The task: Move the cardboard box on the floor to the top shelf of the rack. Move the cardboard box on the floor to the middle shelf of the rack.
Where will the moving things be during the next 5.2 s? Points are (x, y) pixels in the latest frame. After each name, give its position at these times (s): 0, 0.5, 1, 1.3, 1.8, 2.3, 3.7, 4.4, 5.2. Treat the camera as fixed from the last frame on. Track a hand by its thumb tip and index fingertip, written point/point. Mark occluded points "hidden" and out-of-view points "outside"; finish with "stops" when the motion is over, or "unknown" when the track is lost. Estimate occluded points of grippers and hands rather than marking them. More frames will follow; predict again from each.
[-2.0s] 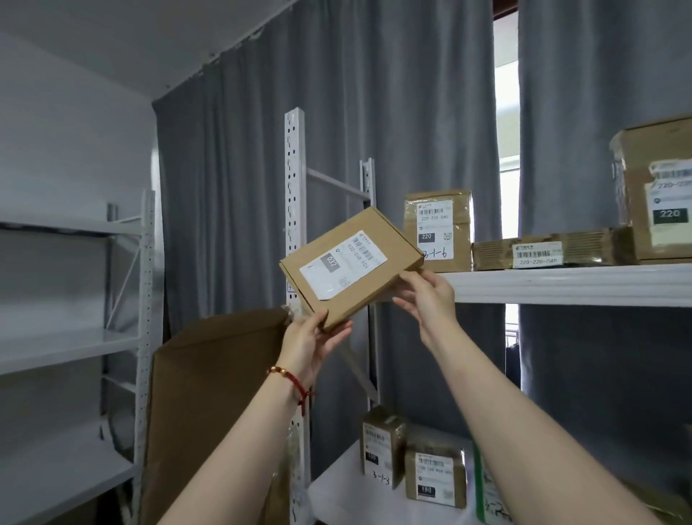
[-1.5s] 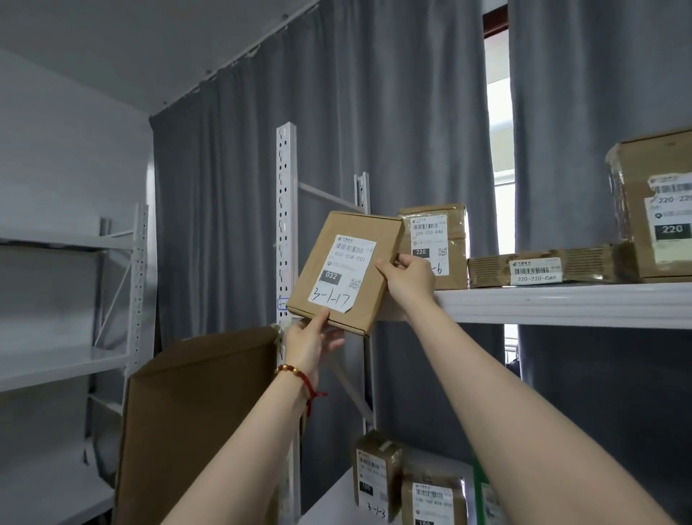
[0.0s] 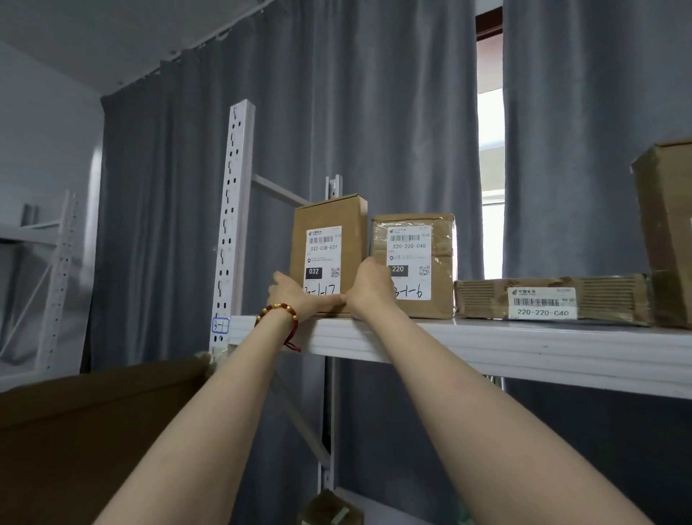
left hand: (345, 296)/(274, 275) (344, 304)/(276, 271) (340, 305)/(283, 282) (341, 305)/(282, 286) (343, 305)/(284, 286) (330, 292)/(274, 287) outside unknown
right hand: (349, 294)/(366, 273) (350, 299)/(355, 287) (347, 298)/(349, 292) (349, 297)/(355, 293) (357, 295)/(357, 287) (350, 274)/(347, 280) outside outside outside

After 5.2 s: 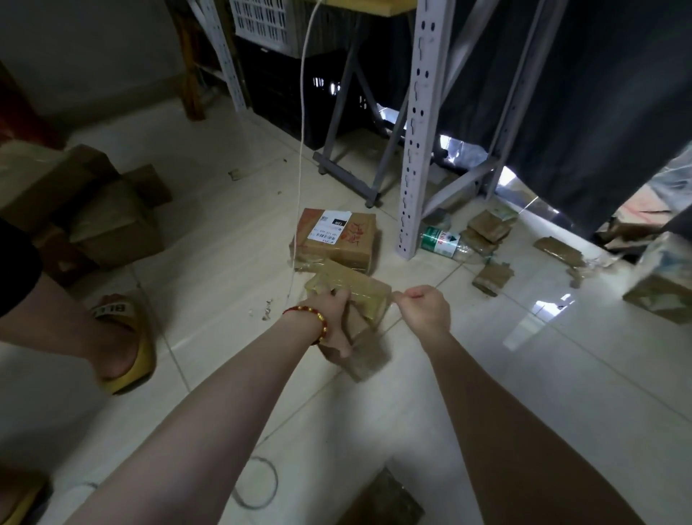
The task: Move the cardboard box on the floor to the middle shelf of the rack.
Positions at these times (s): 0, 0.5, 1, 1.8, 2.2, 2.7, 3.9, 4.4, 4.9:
small brown cardboard box marked 3-3-8: (348, 328) (417, 291) (422, 262) outside outside outside hidden outside outside
left hand: (348, 357)/(345, 299) (398, 333)/(406, 258) (404, 299)/(401, 215) outside unknown
right hand: (395, 291)/(404, 292) (437, 287)/(436, 297) (447, 272)/(442, 268) outside unknown

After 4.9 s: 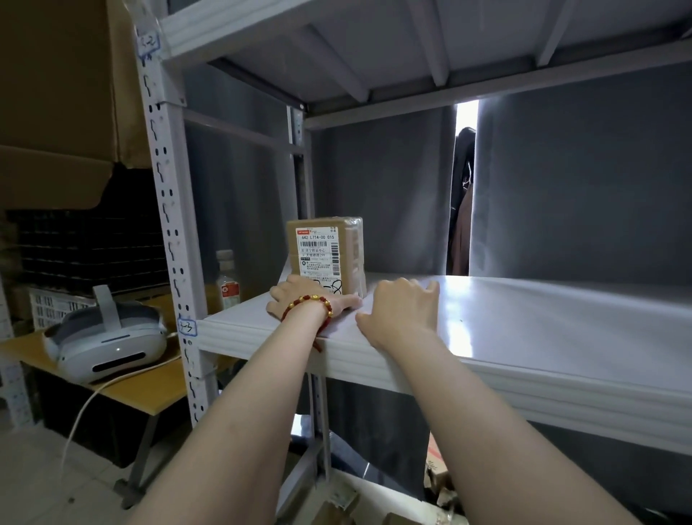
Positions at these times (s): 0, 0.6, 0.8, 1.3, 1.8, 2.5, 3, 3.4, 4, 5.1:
left hand: (362, 297)/(297, 288) (354, 292)/(279, 271) (351, 290)/(291, 272) (308, 414)/(270, 370) outside outside outside outside outside outside
right hand: (366, 301)/(382, 299) (360, 300)/(380, 298) (357, 295)/(378, 295) (314, 428)/(310, 406) outside outside outside outside outside outside

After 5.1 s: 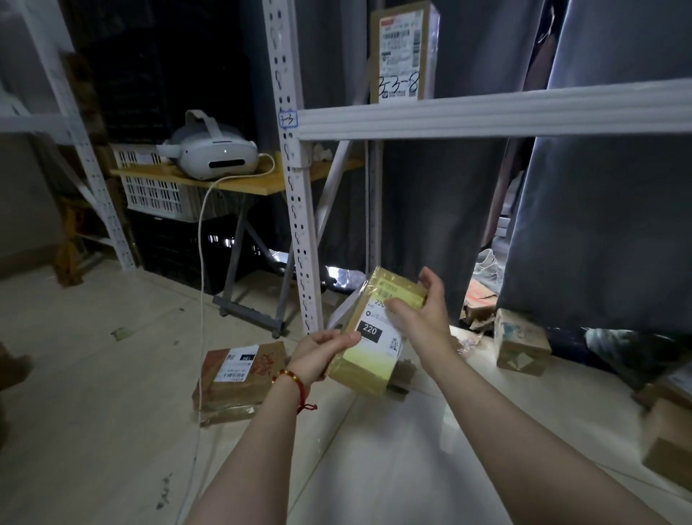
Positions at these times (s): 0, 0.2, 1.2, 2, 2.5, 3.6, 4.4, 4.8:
yellow-taped cardboard box: (377, 331) (392, 268) (483, 10) (455, 59) stops
left hand: (363, 335)/(353, 339) (378, 279)/(373, 282) outside/(492, 8) (444, 85)/(424, 102) (445, 72)/(428, 89) (455, 61)/(431, 83) (375, 284)/(367, 254) (345, 394)/(343, 350)
right hand: (390, 301)/(418, 268) (392, 281)/(424, 253) (509, 1)/outside (484, 79)/(493, 89) (478, 84)/(479, 85) (473, 56)/(475, 69) (373, 283)/(372, 264) (341, 418)/(344, 372)

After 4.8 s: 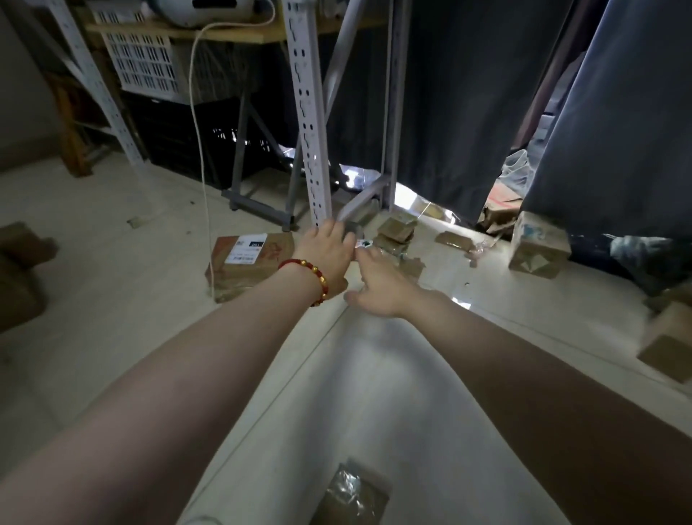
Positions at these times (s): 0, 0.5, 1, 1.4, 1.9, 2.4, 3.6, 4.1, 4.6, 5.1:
small clear-taped cardboard box with large white label: (351, 499) (351, 499) outside (351, 445) (376, 335) (414, 258) outside outside outside outside
left hand: (348, 273)/(348, 231) (328, 321)/(340, 283) (336, 330)/(348, 293) (337, 333)/(348, 297) (372, 276)/(346, 275) (409, 229)/(394, 249) outside outside outside outside
right hand: (342, 292)/(347, 253) (325, 444)/(315, 346) outside/(305, 509) (377, 452)/(354, 392) (378, 339)/(395, 308) (426, 287)/(439, 231) outside outside outside outside

